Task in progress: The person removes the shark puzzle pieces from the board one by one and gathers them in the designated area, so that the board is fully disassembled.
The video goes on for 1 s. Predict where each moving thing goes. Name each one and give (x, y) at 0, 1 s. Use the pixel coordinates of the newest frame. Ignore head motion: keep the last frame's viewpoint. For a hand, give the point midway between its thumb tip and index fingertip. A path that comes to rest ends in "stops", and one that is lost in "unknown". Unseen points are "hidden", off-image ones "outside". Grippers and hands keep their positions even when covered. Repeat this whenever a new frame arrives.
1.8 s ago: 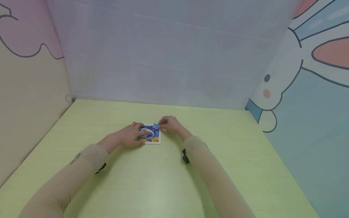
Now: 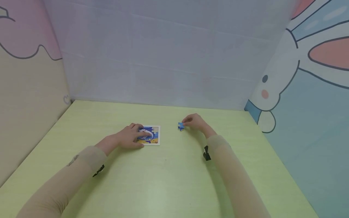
right hand: (181, 123) (189, 126)

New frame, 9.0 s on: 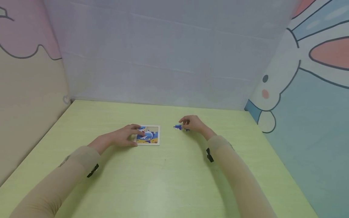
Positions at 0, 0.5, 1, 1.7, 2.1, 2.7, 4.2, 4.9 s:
blue and white corner puzzle piece: hidden (141, 128) (141, 128) (141, 128) (141, 128) (141, 128) (143, 126) (154, 122)
left hand: (140, 139) (139, 137) (138, 132) stops
right hand: (179, 124) (173, 123) (161, 122) (145, 127) (144, 128) (143, 128) (144, 124) (155, 121)

